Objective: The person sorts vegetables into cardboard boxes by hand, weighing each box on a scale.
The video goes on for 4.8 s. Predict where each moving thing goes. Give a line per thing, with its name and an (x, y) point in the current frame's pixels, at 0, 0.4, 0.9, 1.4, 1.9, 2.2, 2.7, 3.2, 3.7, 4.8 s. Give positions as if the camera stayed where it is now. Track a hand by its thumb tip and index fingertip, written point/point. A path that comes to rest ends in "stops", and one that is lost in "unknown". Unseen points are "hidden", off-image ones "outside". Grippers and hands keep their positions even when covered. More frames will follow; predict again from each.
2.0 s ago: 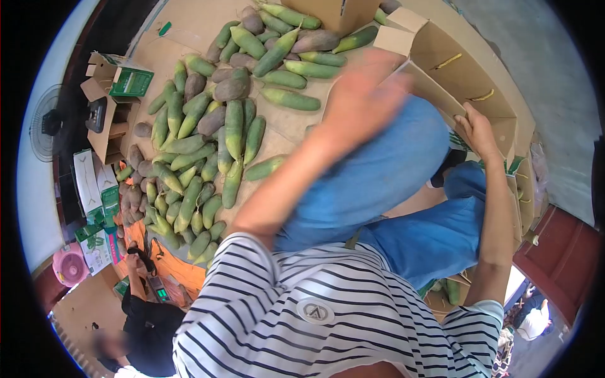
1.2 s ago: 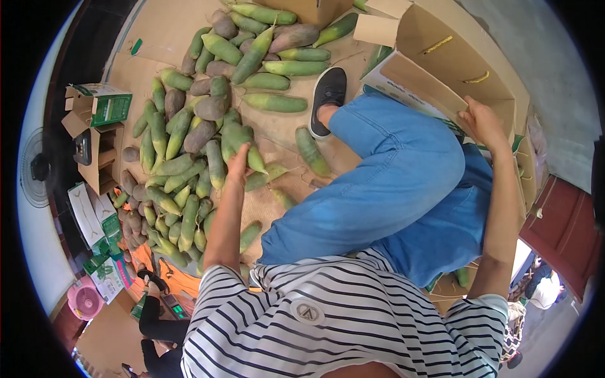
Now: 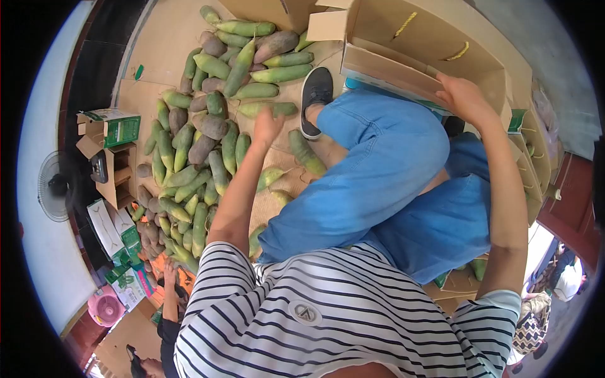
green radish: (306, 152) (306, 151) (297, 145) (314, 3) (406, 58) (406, 58) (406, 58) hidden hidden hidden
green radish: (269, 177) (269, 177) (269, 177) (269, 177) (269, 177) (269, 176) (272, 161) (487, 15) (425, 66) (425, 66)
green radish: (282, 198) (282, 198) (282, 198) (282, 198) (282, 198) (282, 198) (282, 198) (282, 198) (282, 198) (379, 15)
cardboard box with yellow handles: (421, 55) (417, 49) (419, 53) (425, 53) (425, 53) (422, 53) (420, 53) (463, 66) (423, 60) (425, 59)
left hand: (285, 114)/(273, 108) (303, 146)/(294, 146) (298, 142)/(286, 138) (348, 3)/outside (274, 155)/(264, 147) (266, 190)/(257, 174) (277, 172)/(265, 158) (443, 25)/outside (292, 172)/(295, 158) (362, 50)/(333, 10)

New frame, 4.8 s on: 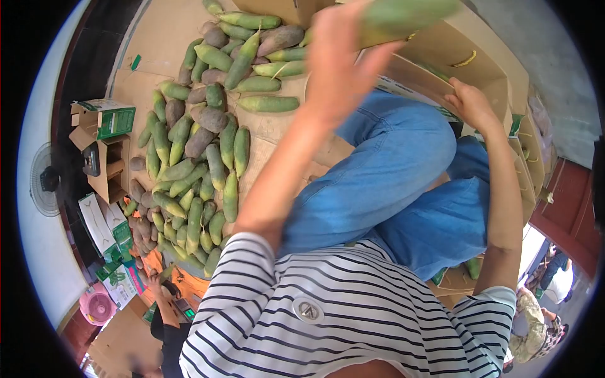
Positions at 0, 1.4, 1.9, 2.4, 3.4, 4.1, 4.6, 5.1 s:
green radish: (402, 17) (430, 61) (430, 61) (430, 61) (430, 61) (430, 61) hidden hidden
brown muddy radish: (212, 119) (215, 122) (288, 79) (426, 64) hidden hidden hidden hidden
green radish: (242, 149) (242, 149) (242, 149) (242, 149) (257, 143) (428, 29) (435, 66) (435, 66)
large green radish: (228, 140) (228, 140) (228, 140) (228, 140) (228, 140) (228, 140) (228, 140) (258, 141)
cardboard box with yellow handles: (435, 62) (419, 57) (426, 56) (428, 55) (420, 59) (429, 64) (421, 58) (416, 58)
left hand: (388, 49)/(366, 7) (224, 119)/(226, 130) (292, 102)/(284, 90) (395, 71)/(387, 45) (268, 158)/(252, 157) (391, 53)/(379, 19) (249, 120)/(235, 112) (254, 150)/(236, 145)

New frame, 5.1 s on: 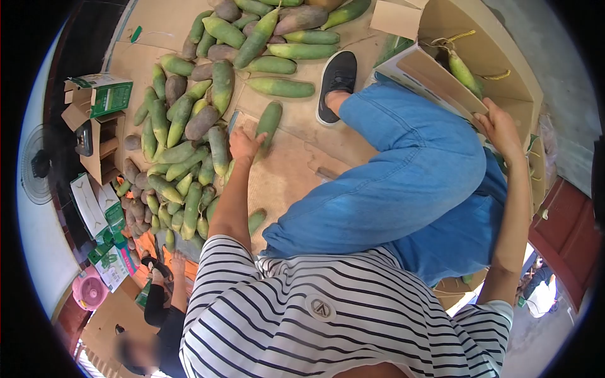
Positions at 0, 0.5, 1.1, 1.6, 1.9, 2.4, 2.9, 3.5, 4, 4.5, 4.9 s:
large green radish: (268, 128) (288, 138) (510, 70) (461, 69) (463, 68) (461, 69) (477, 62) stops
green radish: (281, 87) (281, 87) (281, 87) (281, 87) (281, 87) (281, 87) (281, 87) (281, 87) (268, 85) (288, 73) (335, 50)
cardboard box with yellow handles: (458, 70) (462, 70) (475, 96) (474, 75) (480, 80) (474, 77) (484, 91) (481, 89) (472, 81) (476, 83) (481, 90)
left hand: (263, 136)/(242, 130) (295, 144)/(285, 145) (482, 83)/(493, 42) (366, 131)/(366, 112) (318, 162)/(312, 147) (318, 162)/(314, 150) (307, 176)/(306, 164) (310, 150)/(310, 135) (293, 92)/(294, 82) (293, 126)/(295, 115) (344, 66)/(313, 35)
right hand: (479, 115)/(484, 108) (480, 115)/(485, 109) (481, 116)/(485, 107) (481, 117)/(487, 109) (489, 107)/(493, 99) (491, 85)/(486, 82) (500, 116)/(502, 110) (495, 127)/(501, 122) (494, 122)/(496, 117) stops

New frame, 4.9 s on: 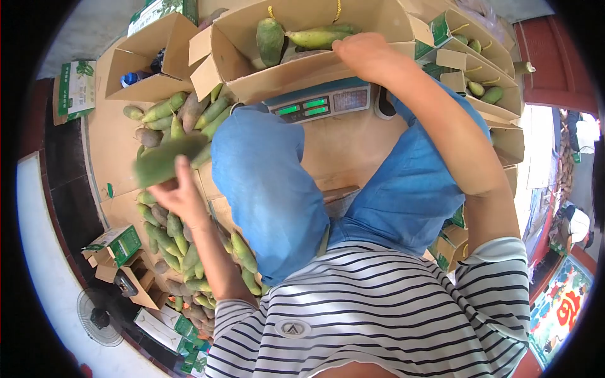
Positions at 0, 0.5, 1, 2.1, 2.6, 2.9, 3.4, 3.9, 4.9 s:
green radish: (170, 159) (327, 44) (380, 22) (353, 34) (356, 20) (324, 28) hidden hidden hidden
cardboard box with yellow handles: (310, 45) (322, 39) (318, 42) (296, 43) (295, 43) (298, 42) (302, 48) (306, 51) (311, 50)
left hand: (183, 159)/(159, 159) (318, 2)/outside (294, 53)/(283, 38) (262, 58)/(249, 47) (261, 57)/(246, 46) (261, 57)/(247, 45) (263, 57)/(250, 45) (272, 57)/(259, 43) (285, 56)/(273, 38)
right hand: (354, 56)/(348, 53) (352, 60)/(349, 60) (349, 58)/(347, 55) (344, 30)/(355, 20) outside/(369, 0) outside/(364, 4) (350, 20)/(352, 12) (343, 53)/(345, 43) (343, 55)/(343, 44)

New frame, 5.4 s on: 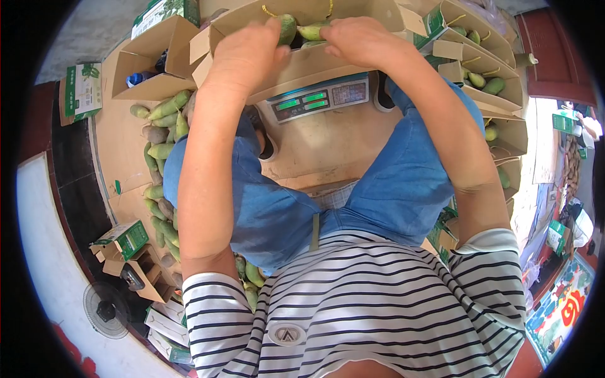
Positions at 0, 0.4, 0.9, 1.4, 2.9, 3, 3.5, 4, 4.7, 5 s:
cardboard box with yellow handles: (302, 43) (303, 42) (303, 41) (318, 33) (315, 27) (314, 26) (313, 28) (315, 27) (305, 28) (303, 28)
left hand: (281, 47)/(271, 31) (287, 58)/(271, 44) (288, 59)/(275, 43) (296, 62)/(289, 38) (296, 73)/(291, 56) (295, 72)/(291, 56) (293, 72)/(291, 55) (293, 75)/(289, 57) (300, 75)/(295, 58) (301, 75)/(297, 59)
right hand: (331, 49)/(332, 41) (331, 53)/(333, 44) (333, 49)/(330, 40) (342, 50)/(337, 50) (338, 55)/(330, 51) (336, 55)/(328, 51) (333, 54)/(329, 53) (310, 60)/(306, 55) (316, 53)/(316, 53) (315, 54)/(314, 55)

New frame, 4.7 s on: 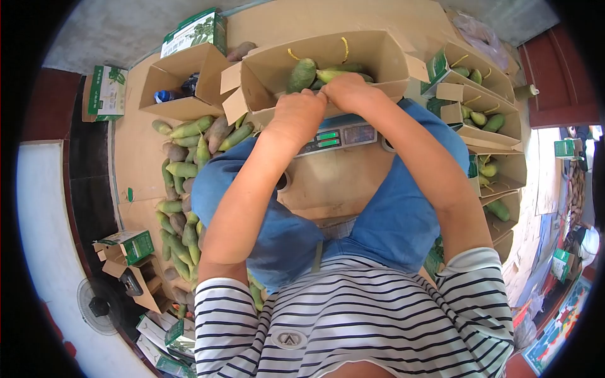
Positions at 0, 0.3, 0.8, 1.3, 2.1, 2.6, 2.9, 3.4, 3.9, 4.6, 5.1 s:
cardboard box with yellow handles: (323, 74) (322, 74) (323, 72) (324, 79) (323, 87) stops
left hand: (317, 117)/(315, 102) (319, 117)/(316, 103) (317, 115)/(313, 100) (300, 82)/(295, 61) (293, 28)/(305, 31) (293, 28)/(317, 33) (294, 30)/(320, 36) (296, 33)/(324, 41) (286, 27)/(317, 34) (280, 179)/(289, 184) (157, 195)/(156, 177)
right hand: (332, 98)/(332, 98) (331, 99)/(330, 100) (334, 99)/(334, 100) (330, 89)/(331, 81) (302, 36)/(284, 22) (304, 59)/(296, 31) (301, 56)/(290, 47) (300, 52)/(286, 52) (316, 49)/(318, 45) (328, 63)/(335, 57) (321, 75)/(323, 61)

